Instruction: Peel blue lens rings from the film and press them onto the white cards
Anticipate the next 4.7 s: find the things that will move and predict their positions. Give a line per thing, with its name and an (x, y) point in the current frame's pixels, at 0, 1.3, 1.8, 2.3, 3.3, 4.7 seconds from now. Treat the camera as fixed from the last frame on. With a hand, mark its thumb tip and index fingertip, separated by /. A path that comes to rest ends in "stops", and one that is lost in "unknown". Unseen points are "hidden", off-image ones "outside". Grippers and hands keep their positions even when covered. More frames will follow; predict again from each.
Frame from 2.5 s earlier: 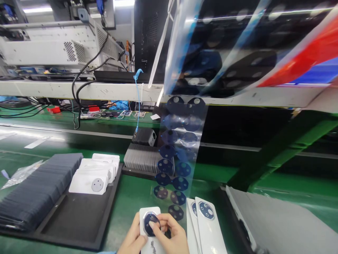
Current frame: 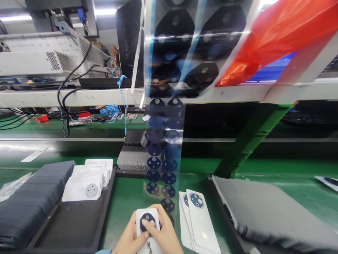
white card: (149, 236) (147, 236) (194, 214) (196, 213) (197, 225) (197, 225)
white card: (82, 189) (82, 189) (82, 189) (81, 194) (133, 228) (149, 233)
blue lens ring: (148, 223) (145, 221) (191, 199) (194, 203) (192, 207) (192, 207)
blue lens ring: hidden hidden hidden hidden (164, 222) (151, 217)
left hand: (149, 230)/(151, 214) (145, 230)/(148, 212) (106, 191)/(104, 183) (87, 199)/(86, 184) (137, 205)/(144, 206) (144, 214)/(147, 206)
right hand: (145, 218)/(149, 213) (147, 226)/(145, 202) (192, 190)/(190, 182) (190, 194)/(196, 185) (153, 222)/(152, 199) (154, 212)/(157, 205)

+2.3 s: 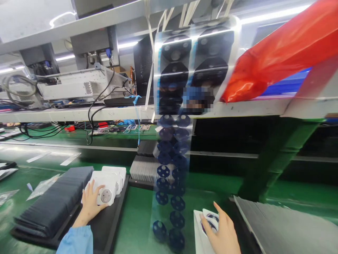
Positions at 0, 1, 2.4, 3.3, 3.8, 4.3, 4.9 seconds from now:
white card: (97, 196) (143, 234) (159, 243) (161, 245) stops
blue lens ring: hidden (176, 237) (162, 229) (159, 230) stops
clear film strip of blue rings: (172, 173) (172, 170) (168, 165) stops
left hand: (102, 202)/(102, 188) (148, 213)/(154, 216) (154, 223)/(158, 217) (154, 227)/(159, 217) stops
right hand: (205, 212)/(213, 204) (164, 236)/(163, 210) (164, 224)/(168, 218) (159, 226)/(164, 228) (160, 227)/(164, 229) (159, 226)/(163, 228) (159, 231)/(160, 229)

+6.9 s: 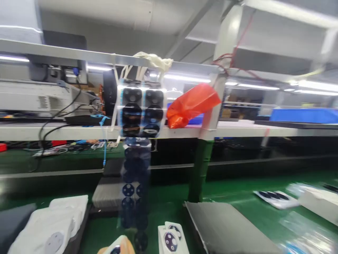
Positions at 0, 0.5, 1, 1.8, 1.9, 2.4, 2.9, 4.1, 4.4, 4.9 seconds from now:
white card: hidden hidden (172, 242) (176, 251) stops
white card: (42, 240) outside (33, 253) outside outside outside outside outside outside outside
clear film strip of blue rings: (135, 190) (135, 190) (135, 190) (135, 187) (134, 188) (134, 181) stops

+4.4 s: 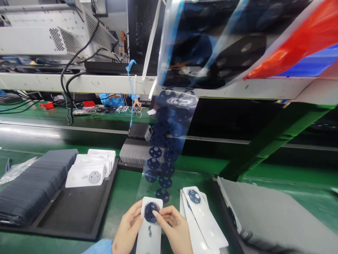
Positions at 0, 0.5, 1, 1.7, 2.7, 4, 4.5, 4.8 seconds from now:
white card: (150, 227) (150, 229) (149, 228) (155, 234) (156, 235) hidden (197, 215) (203, 215)
white card: (84, 176) (84, 176) (84, 176) (84, 176) (84, 176) (80, 181) (75, 184) (115, 204)
blue lens ring: (152, 212) (152, 213) (149, 212) (153, 221) (154, 219) hidden (193, 197) (193, 195)
left hand: (146, 213)/(150, 200) (147, 213)/(149, 199) (147, 213)/(145, 199) (154, 226)/(149, 216) (154, 227)/(150, 211) (96, 180)/(92, 171) (84, 180)/(84, 178) (111, 181)/(116, 179)
right hand: (155, 212)/(160, 216) (152, 214)/(157, 216) (150, 217)/(161, 205) (153, 211)/(156, 218) (158, 210)/(153, 209) unknown

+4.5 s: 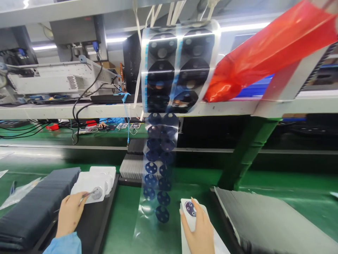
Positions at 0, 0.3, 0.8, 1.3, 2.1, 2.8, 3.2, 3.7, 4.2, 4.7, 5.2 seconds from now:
white card: (79, 200) (116, 216) (137, 228) (139, 228) (139, 226) (125, 214) (139, 221) (149, 229) stops
blue lens ring: (163, 214) (163, 214) (158, 219) (156, 220) (155, 218) (155, 221) (165, 212) (150, 220) stops
clear film strip of blue rings: (159, 168) (159, 168) (156, 166) (156, 164) (156, 163) (156, 160) stops
left hand: (88, 196)/(87, 195) (113, 195)/(117, 194) (141, 216)/(142, 225) (140, 215)/(143, 222) (140, 212)/(144, 217) (120, 203)/(120, 201) (134, 209)/(136, 205) (144, 221)/(148, 216) stops
right hand: (184, 211)/(190, 200) (166, 214)/(173, 194) (155, 225)/(155, 213) (152, 221)/(151, 220) (160, 219)/(151, 216) (159, 217)/(157, 215) (167, 210)/(169, 207) (150, 221)/(153, 217) (148, 219)/(152, 219) stops

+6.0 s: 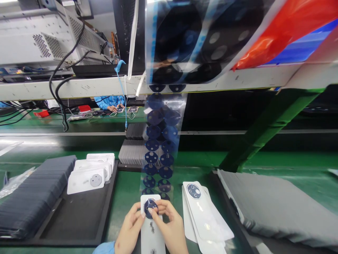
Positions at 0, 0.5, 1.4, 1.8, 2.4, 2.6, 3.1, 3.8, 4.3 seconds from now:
white card: (152, 226) (150, 227) (148, 226) (155, 228) (159, 224) (188, 217) (198, 216) (206, 215) (206, 215)
white card: (86, 181) (86, 181) (86, 181) (86, 181) (86, 181) (86, 181) (82, 185) (82, 202) (67, 203)
blue lens ring: (151, 208) (149, 210) (146, 208) (152, 213) (157, 207) (184, 199) (194, 202) (196, 203) (196, 203)
left hand: (147, 211)/(151, 203) (148, 211)/(148, 209) (146, 209)/(141, 210) (153, 222)/(146, 214) (147, 215)/(145, 200) (107, 186)/(106, 179) (94, 184)/(89, 175) (93, 204)/(95, 185) (92, 190)/(92, 187)
right hand: (151, 208)/(154, 205) (149, 210)/(152, 207) (149, 211)/(150, 200) (156, 203)/(156, 209) (159, 203)/(157, 199) (181, 192)/(178, 190) (187, 192)/(195, 181) (175, 197)/(178, 186) (173, 199)/(175, 187)

